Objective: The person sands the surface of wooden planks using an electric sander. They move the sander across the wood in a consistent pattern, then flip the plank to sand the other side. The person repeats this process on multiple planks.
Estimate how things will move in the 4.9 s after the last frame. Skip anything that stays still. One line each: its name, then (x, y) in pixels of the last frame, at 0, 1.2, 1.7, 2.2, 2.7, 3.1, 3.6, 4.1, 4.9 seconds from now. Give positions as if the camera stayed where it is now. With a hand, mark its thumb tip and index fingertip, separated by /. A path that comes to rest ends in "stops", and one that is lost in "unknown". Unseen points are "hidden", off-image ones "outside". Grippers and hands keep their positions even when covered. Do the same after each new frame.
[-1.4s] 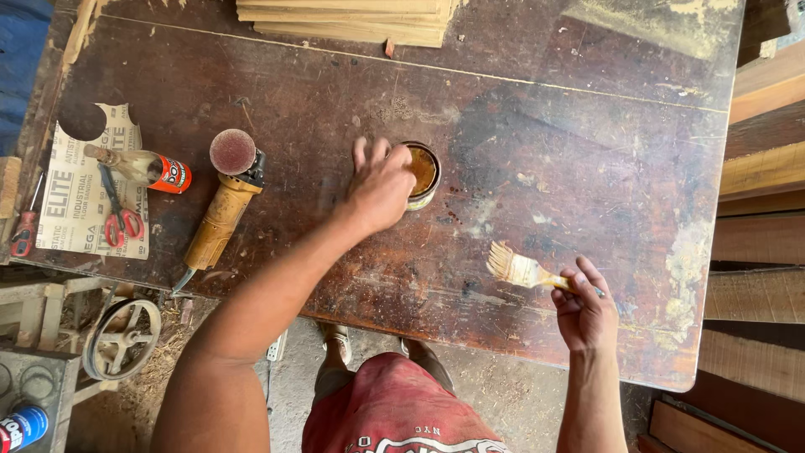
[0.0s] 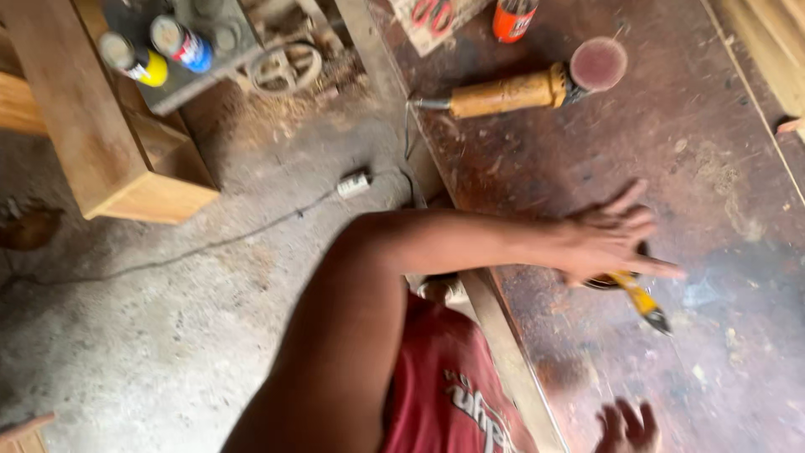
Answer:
open green tin can: (606, 271) outside outside hidden hidden hidden hidden hidden hidden
yellow-handled paintbrush: (639, 297) outside hidden hidden hidden hidden hidden hidden hidden
plain light wooden plank: hidden hidden hidden outside outside outside outside (768, 419) (710, 413)
pair of stacked light wooden planks: hidden hidden hidden hidden outside outside outside (670, 350) (644, 319)
left hand: (564, 279)/(684, 273) outside outside (541, 11)/(519, 23) (643, 236)/(671, 229) (656, 268)/(686, 248) (628, 259)/(659, 241) (618, 304)/(622, 299) (577, 351)/(578, 352)

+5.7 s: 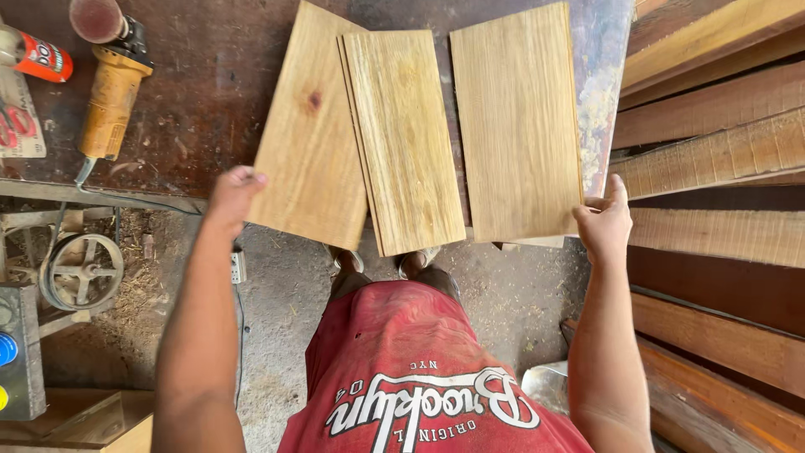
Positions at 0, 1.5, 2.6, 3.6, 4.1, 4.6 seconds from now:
yellow electric disc sander: (113, 96) (113, 96) (163, 108) (569, 300) (567, 360) (465, 354)
wooden plank with a red knot: (314, 126) (305, 152) (356, 147) (358, 142) (345, 129) (337, 124)
plain light wooden plank: (518, 123) (560, 174) stops
pair of stacked light wooden planks: (402, 141) (546, 114) (597, 160) stops
left hand: (265, 178)/(268, 177) (284, 227)/(289, 214) (186, 111)/(176, 97) (329, 225)/(362, 199) (311, 182)/(315, 142) (301, 111)/(267, 66)
right hand: (581, 208)/(616, 175) (589, 214)/(591, 203) (386, 278)/(403, 255) (548, 340)/(541, 283) (545, 385)/(548, 329) (438, 373)/(454, 325)

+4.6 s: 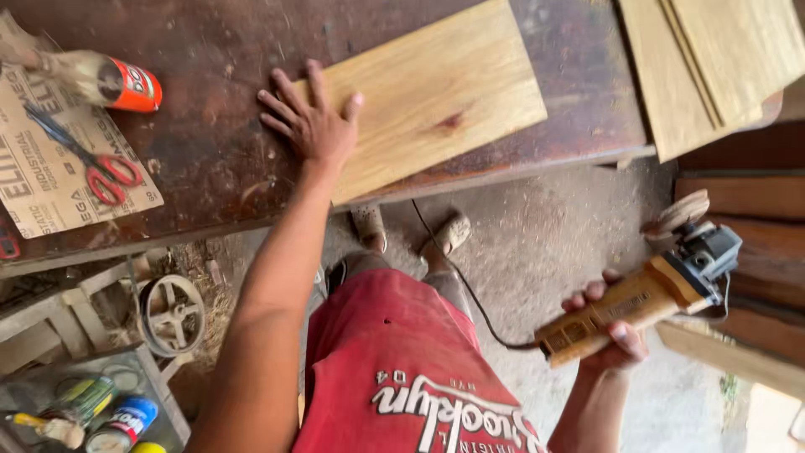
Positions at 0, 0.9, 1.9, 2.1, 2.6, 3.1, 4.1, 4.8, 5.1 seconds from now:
yellow electric disc sander: (639, 299) (460, 204) (350, 209) (402, 206) (439, 194) (527, 173) (431, 209) (383, 212) (409, 211)
left hand: (377, 102)/(331, 65) (427, 304)/(456, 288) (332, 117)/(319, 67) (332, 118)/(319, 67) (334, 113)/(320, 64) (342, 127)/(316, 64) (340, 122)/(322, 69) (340, 115)/(321, 62) (339, 115)/(322, 63)
right hand: (617, 325)/(608, 274) (449, 235)/(455, 205) (351, 244)/(364, 224) (393, 231)/(405, 222) (432, 208)/(439, 211) (514, 177)/(515, 185) (427, 223)/(432, 226) (385, 227)/(393, 228) (404, 223)/(412, 227)

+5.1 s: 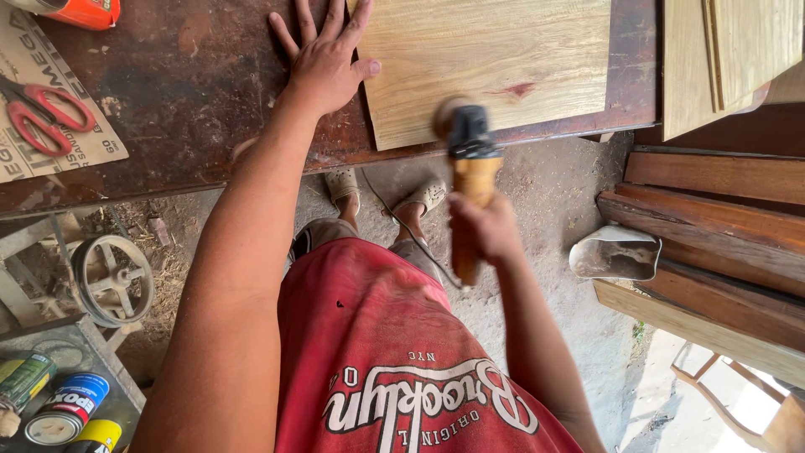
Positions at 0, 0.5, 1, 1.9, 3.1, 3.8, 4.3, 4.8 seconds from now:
yellow electric disc sander: (473, 186) (409, 180) (533, 136) (600, 128) (616, 144) (450, 181) (431, 176) (567, 138)
wooden plank with a red knot: (484, 65) (473, 57) (478, 57) (483, 53) (476, 58) (504, 58) stops
left hand: (378, 62)/outside (354, 52)/outside (371, 65)/outside (399, 89)/(377, 2) (437, 110)/(428, 51) (389, 59)/outside stops
right hand: (454, 196)/(456, 199) (400, 199)/(410, 196) (516, 141)/(514, 149) (582, 127)/(576, 137) (594, 157)/(586, 160) (441, 206)/(446, 193) (423, 192)/(428, 185) (553, 145)/(546, 150)

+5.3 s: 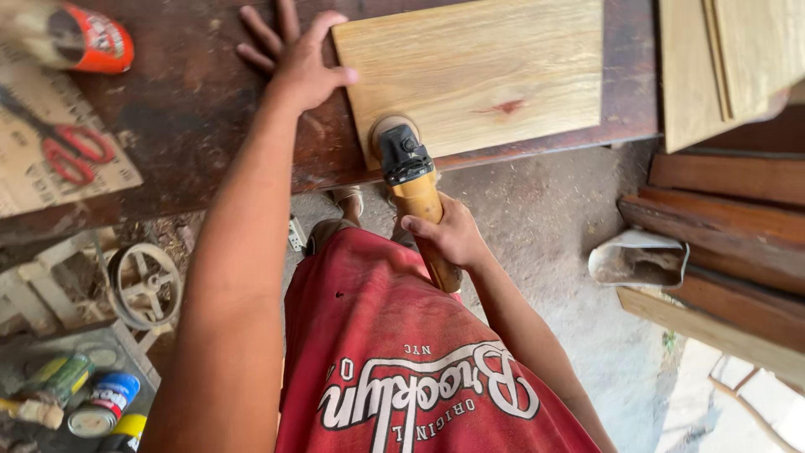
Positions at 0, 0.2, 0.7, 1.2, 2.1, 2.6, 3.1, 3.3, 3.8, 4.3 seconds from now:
yellow electric disc sander: (419, 201) (502, 190) (474, 192) (487, 184) (557, 136) (534, 156) (610, 132) (551, 132) (560, 156) (407, 179)
wooden plank with a red knot: (472, 78) (477, 79) (472, 89) (478, 96) (474, 90) (476, 82) (470, 82) (473, 84) (479, 87) (465, 90)
left hand: (354, 80)/(342, 27) (353, 44)/(344, 28) (350, 51)/(338, 50) (350, 62)/(348, 53) (363, 76)/(358, 18) (367, 78)/(359, 23) (362, 75)/(354, 19) (362, 75)/(355, 19) (358, 68)/(353, 18) (349, 59)/(351, 17)
right hand: (414, 220)/(419, 208) (482, 201)/(483, 206) (463, 211)/(467, 205) (469, 192)/(469, 192) (542, 139)/(540, 147) (524, 165)/(523, 167) (596, 134)/(586, 142) (545, 133)/(539, 140) (547, 161)/(539, 163) (396, 203)/(406, 198)

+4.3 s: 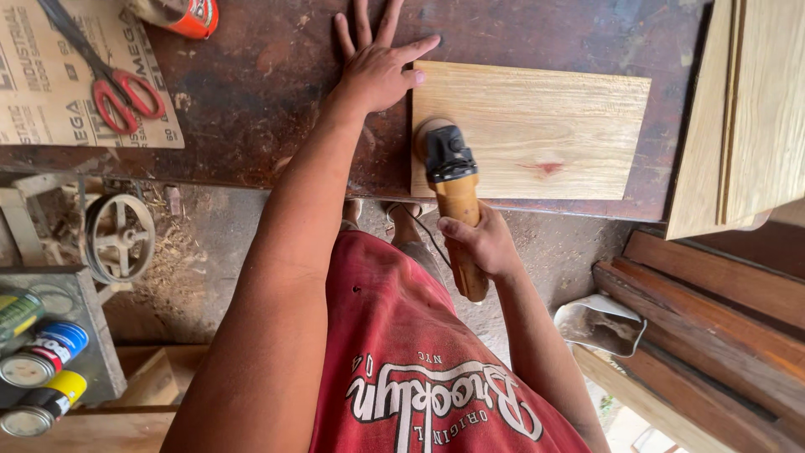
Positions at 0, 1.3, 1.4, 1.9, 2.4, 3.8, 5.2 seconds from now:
yellow electric disc sander: (458, 204) (630, 178) (580, 180) (613, 156) (574, 145) (535, 206) (551, 207)
wooden plank with a red knot: (526, 132) (525, 134) (527, 134) (518, 138) (530, 119) (530, 127) (504, 140)
left hand: (423, 78)/(435, 40) (428, 83)/(433, 22) (428, 83)/(434, 22) (426, 95)/(429, 22) (433, 89)/(434, 11) (436, 71)/(436, 28) (461, 172)/(463, 117)
right hand: (444, 225)/(451, 221) (615, 177)/(601, 182) (565, 186)/(556, 188) (601, 155)/(593, 162) (566, 151)/(558, 160) (521, 214)/(515, 215) (544, 221)/(540, 216)

